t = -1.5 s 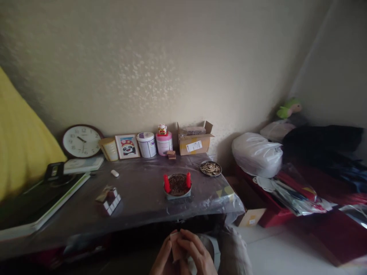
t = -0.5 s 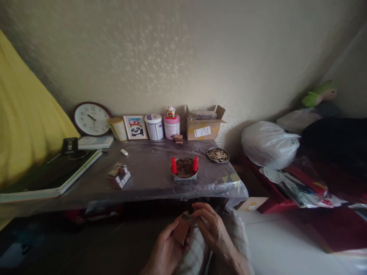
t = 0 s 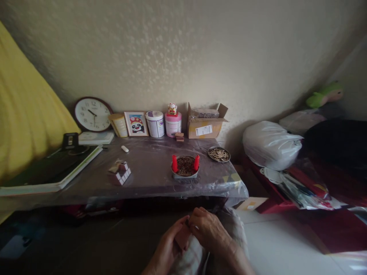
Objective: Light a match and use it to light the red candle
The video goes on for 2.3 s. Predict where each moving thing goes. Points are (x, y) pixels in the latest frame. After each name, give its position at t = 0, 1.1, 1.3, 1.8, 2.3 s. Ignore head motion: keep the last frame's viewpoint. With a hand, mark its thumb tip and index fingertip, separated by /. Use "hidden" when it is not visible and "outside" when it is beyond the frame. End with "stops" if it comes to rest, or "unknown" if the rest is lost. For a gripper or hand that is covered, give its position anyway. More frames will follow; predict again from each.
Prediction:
small brown matchbox: (183, 235) (181, 227) (181, 225) (180, 228) (178, 216)
left hand: (182, 223)/(189, 218) (180, 214)/(186, 208) (178, 213)/(184, 206) (181, 214)/(187, 209) (178, 205)/(181, 202)
right hand: (194, 223)/(192, 229) (195, 215)/(192, 218) (197, 213)/(192, 214) (189, 217)/(182, 221) (193, 207)/(190, 208)

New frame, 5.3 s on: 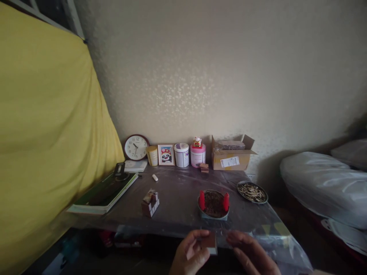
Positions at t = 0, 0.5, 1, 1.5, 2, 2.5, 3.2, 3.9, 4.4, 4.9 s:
small brown matchbox: (209, 243) (215, 240) (215, 239) (217, 239) (217, 237) (218, 237) (214, 235) (207, 235) (204, 232) (200, 230)
wooden matchstick: hidden hidden hidden (227, 238) (237, 225) (226, 234) (243, 224) (247, 218) (241, 212) (236, 204)
left hand: (207, 251)/(208, 235) (212, 245)/(211, 233) (211, 243)/(211, 234) (214, 240)/(216, 236) (213, 236)/(215, 234) (213, 237)/(217, 233) (209, 236)/(211, 234) (202, 235)/(205, 233) (198, 233)/(201, 232) (196, 231)/(198, 230)

